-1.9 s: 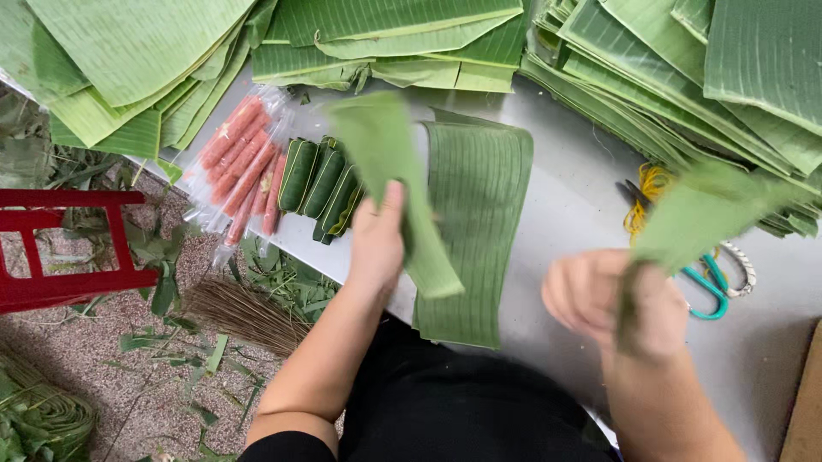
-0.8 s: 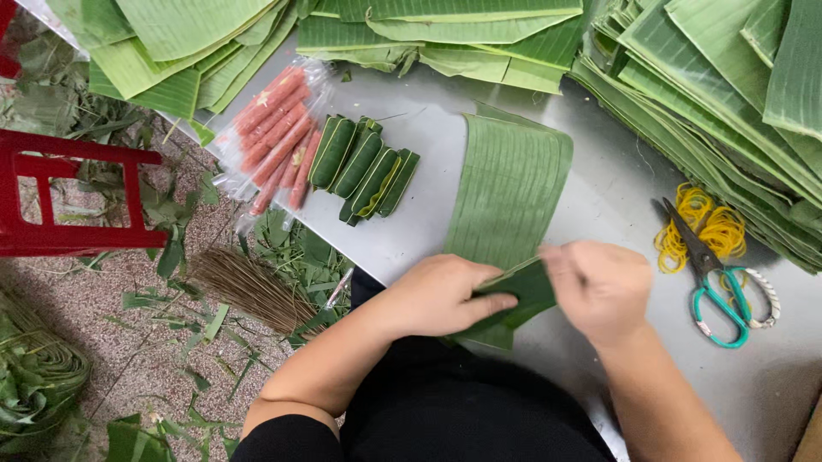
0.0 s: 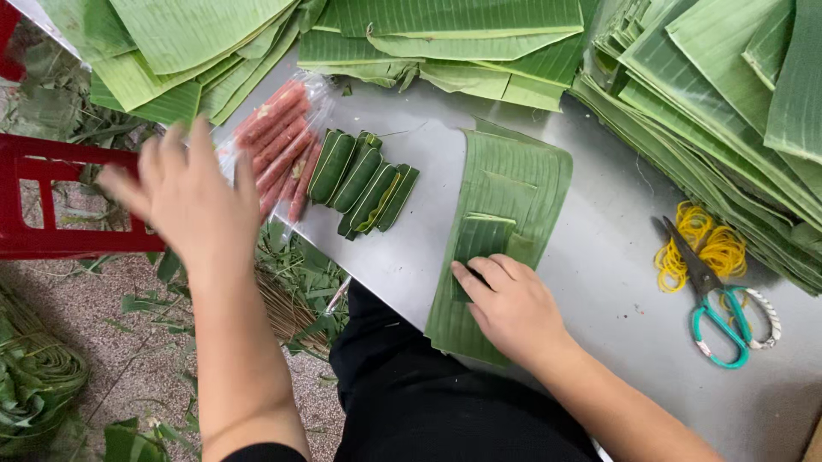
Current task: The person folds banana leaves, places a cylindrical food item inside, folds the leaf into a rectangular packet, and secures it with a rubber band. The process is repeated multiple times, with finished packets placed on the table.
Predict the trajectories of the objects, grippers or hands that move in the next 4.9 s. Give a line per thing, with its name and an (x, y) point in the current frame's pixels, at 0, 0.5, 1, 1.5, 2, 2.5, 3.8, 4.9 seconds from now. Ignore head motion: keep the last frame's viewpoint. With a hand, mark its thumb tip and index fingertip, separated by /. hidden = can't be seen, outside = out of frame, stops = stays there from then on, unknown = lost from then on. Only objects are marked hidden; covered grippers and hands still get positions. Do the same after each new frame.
narrow banana leaf piece: (495, 218) (498, 217) (509, 207) (509, 207) (509, 207) (509, 207) (493, 272) hidden
small banana leaf piece: (480, 254) (483, 255) (483, 254) (483, 254) (486, 254) (491, 250) (484, 286) hidden
banana leaf wrapper strip: (501, 241) (501, 241) (501, 241) (501, 241) (501, 241) (501, 241) (501, 241) (505, 224)
pink sausage in plastic: hidden (281, 117) (465, 274) (480, 278) (487, 277) hidden hidden hidden
left hand: (243, 148)/(200, 121) (297, 119)/(278, 108) (459, 269)/(471, 260) (452, 271)/(433, 279) (466, 307)/(469, 273) (473, 280)/(479, 257) (479, 272)/(476, 260) (476, 246)/(490, 233)
right hand: (475, 304)/(457, 265) (468, 309)/(459, 268) (498, 296)/(486, 279) (517, 282)/(516, 304) (501, 301)/(505, 280) (503, 281)/(505, 255) (491, 310)/(492, 281) (503, 252)/(502, 225)

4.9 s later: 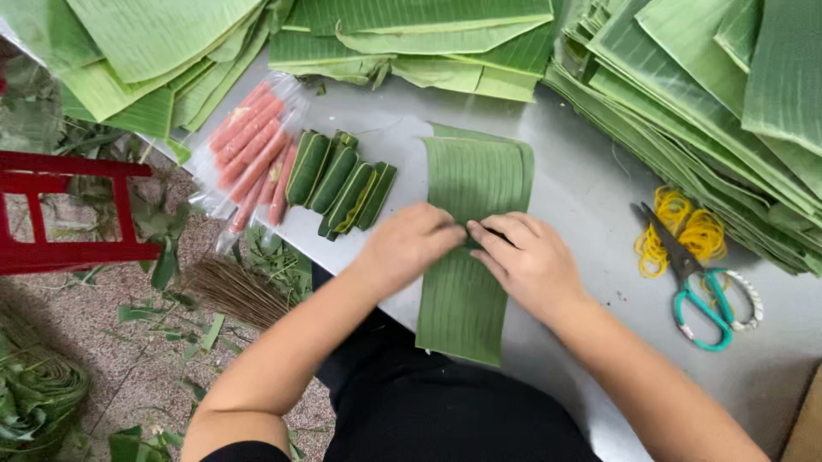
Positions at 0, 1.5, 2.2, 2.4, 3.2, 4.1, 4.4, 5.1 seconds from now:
banana leaf wrapper strip: (470, 228) (476, 275) (494, 332) (487, 323) (471, 357) (499, 353) (509, 343) (480, 330)
left hand: (451, 250)/(464, 236) (477, 287)/(493, 254) (474, 385)/(486, 267) (479, 386)/(481, 279) (459, 330)/(500, 361) (480, 389)/(522, 319) (502, 374)/(531, 308) (480, 379)/(481, 276)
right hand: (477, 255)/(475, 228) (490, 288)/(487, 241) (506, 381)/(515, 304) (501, 373)/(495, 307) (473, 346)/(472, 329) (518, 339)/(517, 327) (544, 305)/(509, 304) (728, 264)/(726, 257)

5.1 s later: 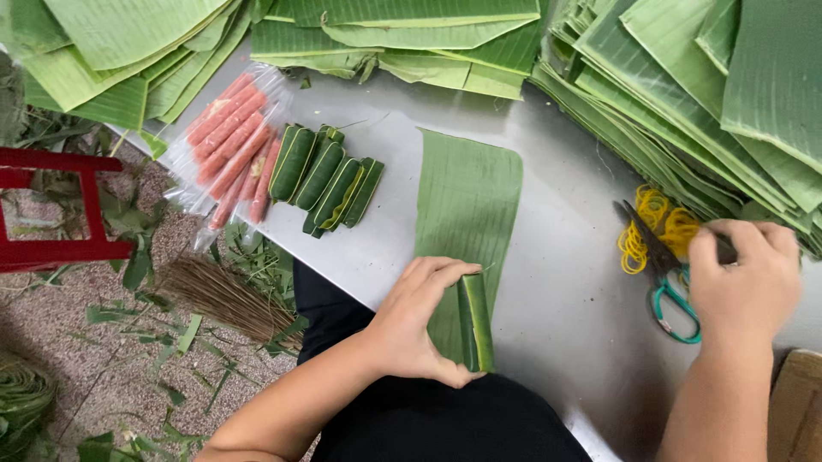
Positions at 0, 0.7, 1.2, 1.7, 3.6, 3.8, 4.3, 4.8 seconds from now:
banana leaf wrapper strip: (474, 322) (466, 335) (453, 286) (445, 304) (296, 182) stops
yellow rubber band: hidden (504, 282) (446, 281) (482, 274) (295, 181) stops
long banana leaf with curled end: (417, 19) (417, 19) (417, 19) (417, 19) (492, 9) (555, 34) (589, 107) (608, 131)
left hand: (474, 371)/(474, 267) (461, 392)/(483, 278) (446, 337)/(472, 245) (477, 323)/(433, 262) (367, 236)/(356, 174) (436, 206)/(444, 163) (427, 158)/(372, 130) (457, 158)/(412, 116)
right hand: (711, 248)/(709, 241) (504, 288)/(497, 297) (458, 336)/(472, 338) (486, 277)/(472, 240) outside (697, 92)/(713, 57) (671, 191)/(667, 187) (584, 212)/(579, 207)

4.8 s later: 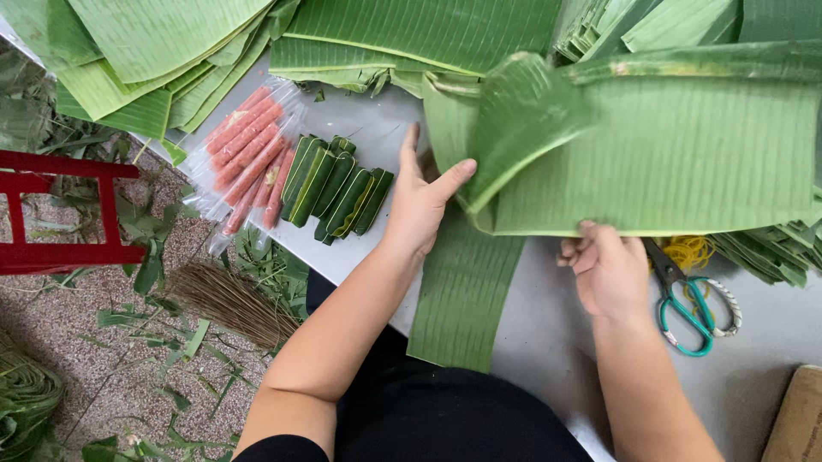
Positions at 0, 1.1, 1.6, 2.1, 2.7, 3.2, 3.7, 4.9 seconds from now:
long banana leaf with curled end: (616, 144) (99, 20) (104, 40) stops
broad banana leaf sheet: (424, 28) (424, 28) (429, 21) (574, 25) (538, 150) (476, 180) (495, 163) (480, 62)
torn banana leaf piece: hidden hidden hidden hidden hidden hidden (207, 190) (443, 321)
left hand: (468, 165)/(426, 124) outside unknown
right hand: (591, 224)/(586, 219) (461, 69)/(468, 45) (483, 70)/(477, 27) (642, 20)/outside (546, 232)/(531, 253) (468, 286)/(467, 260) (643, 227)/(609, 282) (463, 355)/(467, 305)

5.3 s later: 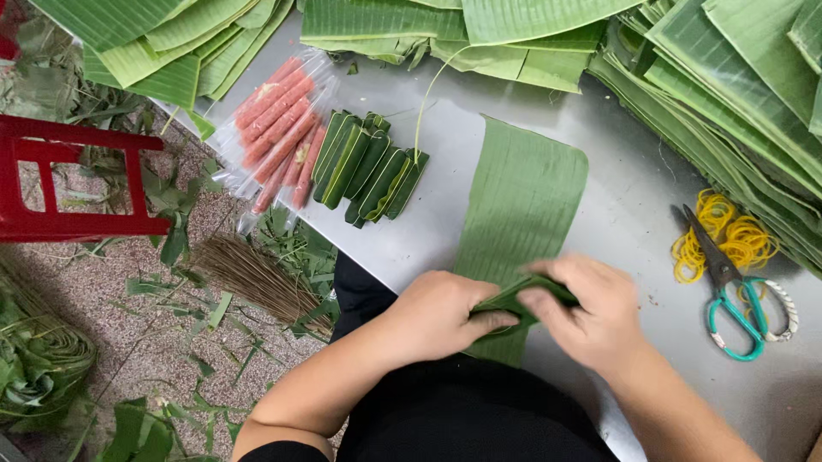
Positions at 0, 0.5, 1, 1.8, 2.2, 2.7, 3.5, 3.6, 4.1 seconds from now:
pink sausage in plastic: (308, 166) (307, 155) (305, 170) (495, 279) (492, 280) hidden hidden hidden hidden
torn banana leaf piece: (516, 305) (506, 241) (509, 242) (507, 251) (507, 251) (509, 246) (512, 227) (512, 221) (494, 270)
left hand: (508, 327)/(493, 316) (299, 164)/(297, 154) (303, 196)/(287, 181) (453, 267)/(469, 259) (464, 272)/(449, 277) (489, 283)/(490, 261) (491, 247)/(489, 231) (495, 236)/(496, 219) (457, 342)/(477, 320)
right hand: (525, 297)/(537, 285) (489, 301)/(467, 277) (480, 303)/(467, 275) (537, 303)/(516, 310) (522, 293)/(535, 304) (515, 293)/(516, 270) (525, 252)/(526, 227) (524, 245)/(522, 226) (514, 291)/(511, 265)

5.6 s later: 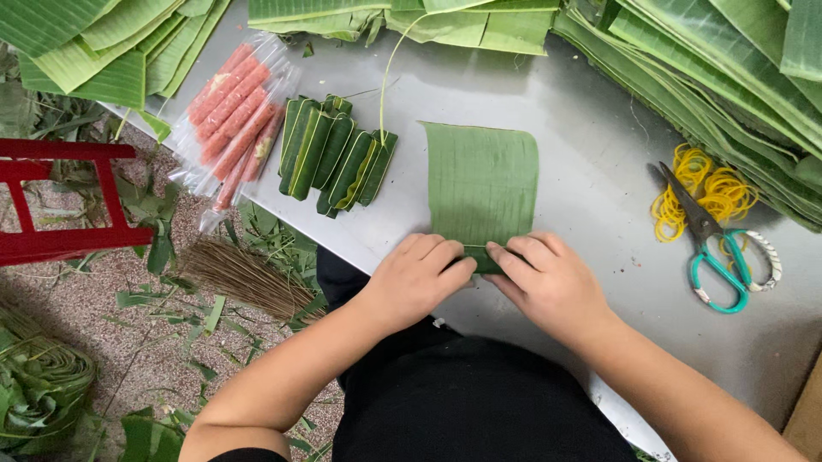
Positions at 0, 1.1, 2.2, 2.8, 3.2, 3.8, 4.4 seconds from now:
banana leaf wrapper strip: (480, 205) (476, 228) (485, 278) (486, 322) (496, 300) (513, 313) (496, 284)
left hand: (461, 278)/(466, 258) (481, 232)/(471, 185) (483, 325)/(487, 237) (475, 301)/(516, 320) (478, 349)/(488, 249) (497, 350)/(512, 261) (500, 334)/(490, 235)
right hand: (491, 278)/(491, 247) (506, 222)/(504, 180) (490, 324)/(488, 260) (488, 310)/(486, 295) (515, 265)/(492, 249) (521, 271)/(508, 269) (713, 205)/(714, 201)

